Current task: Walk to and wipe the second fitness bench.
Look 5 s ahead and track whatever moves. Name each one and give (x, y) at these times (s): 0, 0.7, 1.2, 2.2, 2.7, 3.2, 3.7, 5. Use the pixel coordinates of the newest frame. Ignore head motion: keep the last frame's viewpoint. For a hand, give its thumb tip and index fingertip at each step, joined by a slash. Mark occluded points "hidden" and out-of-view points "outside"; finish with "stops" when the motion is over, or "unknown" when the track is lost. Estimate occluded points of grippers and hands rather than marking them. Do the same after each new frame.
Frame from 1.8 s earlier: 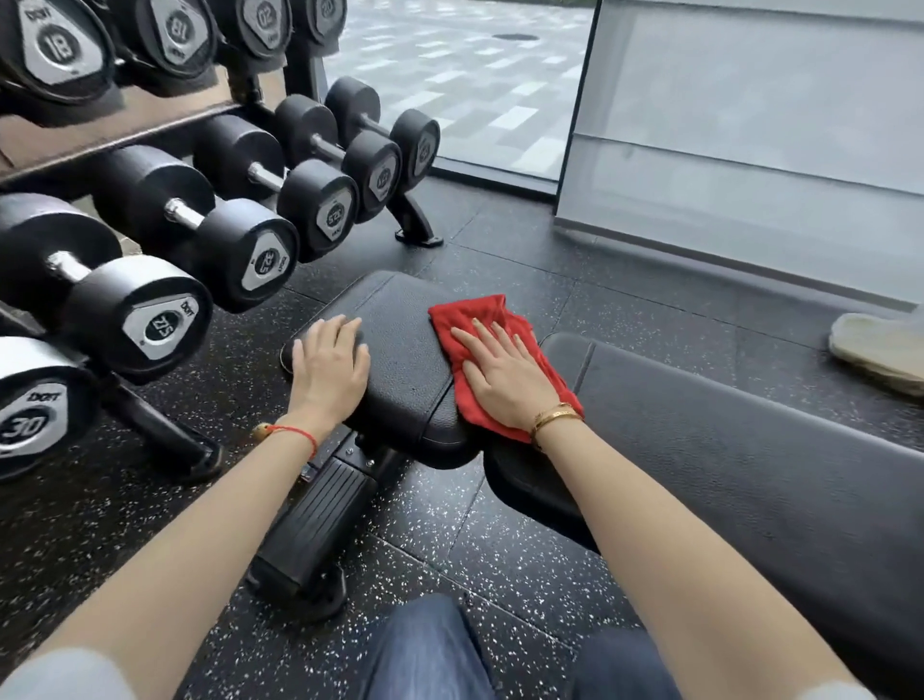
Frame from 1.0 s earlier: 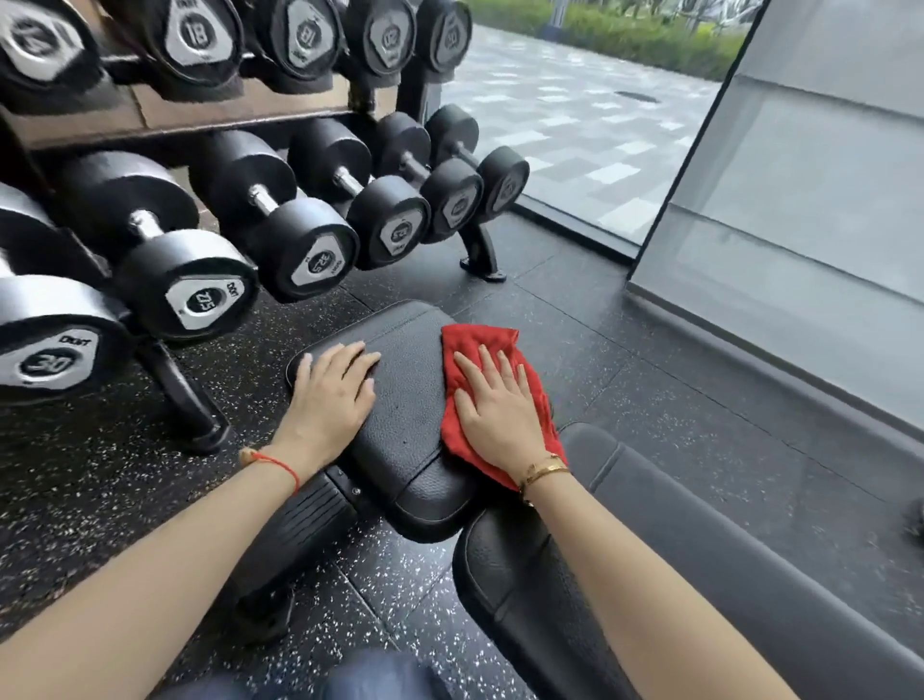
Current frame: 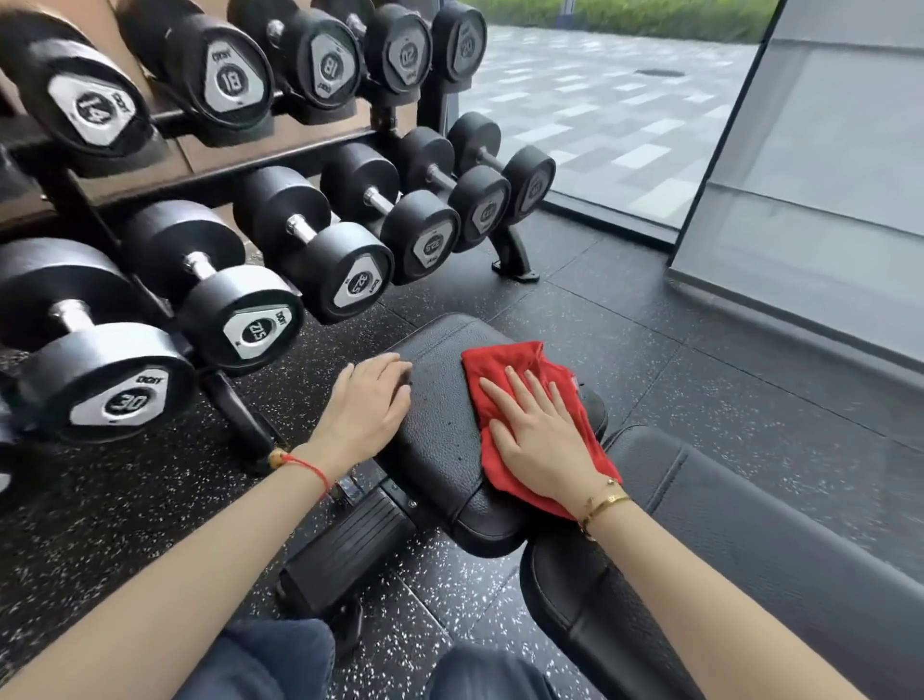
red towel: (533, 424) (510, 406) (503, 439) (549, 437) (452, 427) (415, 398) (430, 404) (475, 392)
left hand: (404, 385)/(408, 363) (369, 390)/(380, 364) (372, 388)/(379, 364) (386, 400)/(380, 370) (369, 395)/(367, 363) (347, 396)/(354, 363) (344, 396)/(355, 356) (399, 406)/(392, 369)
right hand: (494, 416)/(486, 374) (471, 401)/(464, 360) (471, 433)/(460, 390) (520, 426)/(521, 382) (420, 430)/(407, 387) (379, 402)/(374, 361) (393, 407)/(384, 365) (442, 398)/(434, 357)

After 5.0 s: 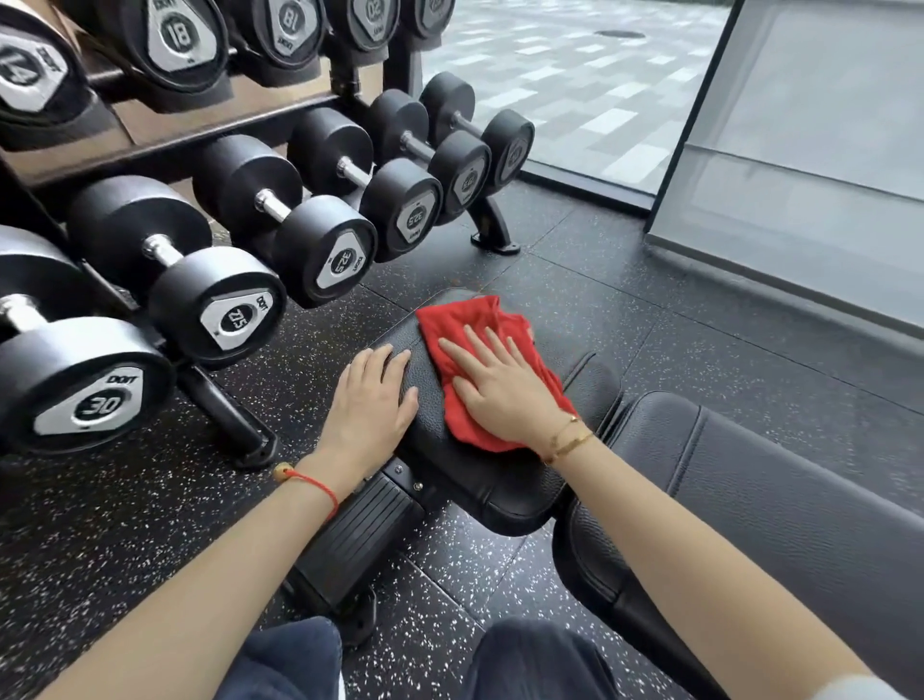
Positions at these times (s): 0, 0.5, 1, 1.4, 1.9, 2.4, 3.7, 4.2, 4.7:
red towel: (489, 369) (555, 397) (521, 355) (519, 394) (496, 389) (571, 377) (699, 463) (730, 481) (860, 637)
left hand: (411, 389)/(399, 350) (411, 387)/(399, 348) (411, 388)/(399, 350) (410, 388)/(399, 348) (411, 388)/(399, 348) (412, 387)/(399, 349) (569, 431)/(563, 385) (568, 430)/(562, 386) (664, 477)/(664, 434)
right hand: (457, 377)/(444, 335) (517, 399)/(509, 352) (488, 348)/(487, 310) (490, 395)/(476, 351) (459, 396)/(449, 349) (536, 365)/(540, 326) (653, 447)/(657, 395) (678, 469)/(688, 415) (798, 607)/(823, 540)

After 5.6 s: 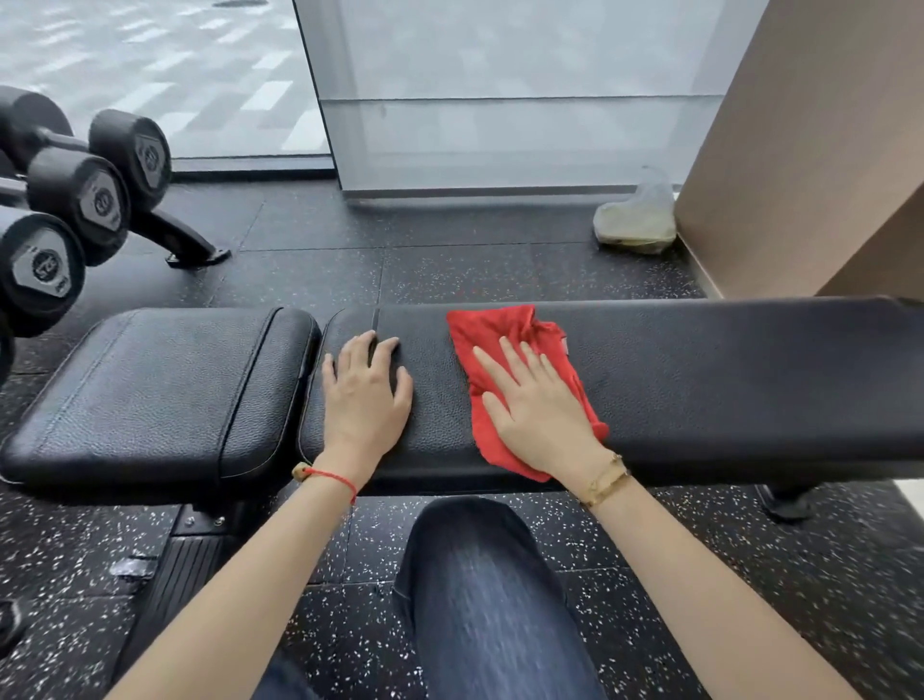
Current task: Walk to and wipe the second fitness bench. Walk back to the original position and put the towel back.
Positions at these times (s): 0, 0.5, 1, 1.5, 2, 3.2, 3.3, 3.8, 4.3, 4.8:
red towel: (523, 387) (590, 348) (683, 349) (695, 382) (596, 344) (538, 364) (537, 366) (525, 370) (536, 322) hidden
left hand: (400, 370)/(389, 340) (473, 357)/(463, 329) (502, 365)/(488, 331) (500, 366)/(486, 335) (498, 362)/(487, 333) (481, 371)/(467, 356) (470, 373)/(457, 356) (452, 375)/(447, 354) (313, 369)/(324, 329) unknown
right hand: (488, 393)/(481, 345) (555, 343)/(553, 305) (650, 342)/(651, 305) (665, 379)/(659, 335) (564, 339)/(560, 300) (557, 360)/(568, 344) (551, 355)/(563, 345) (527, 365)/(531, 352) (542, 285)/(545, 265) unknown

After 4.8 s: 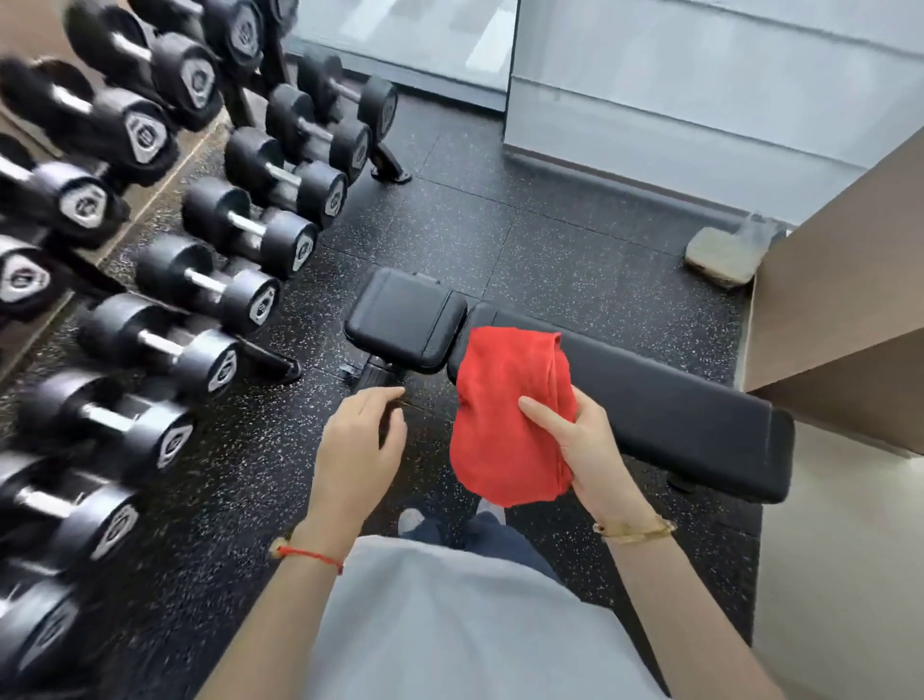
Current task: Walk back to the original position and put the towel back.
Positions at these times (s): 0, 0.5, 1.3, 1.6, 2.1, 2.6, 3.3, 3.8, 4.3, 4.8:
red towel: (513, 414) (418, 477) outside outside outside hidden hidden hidden hidden outside
left hand: (394, 415)/(400, 392) (268, 551)/(263, 519) outside outside unknown
right hand: (519, 402)/(521, 385) (417, 459)/(411, 441) outside outside outside unknown

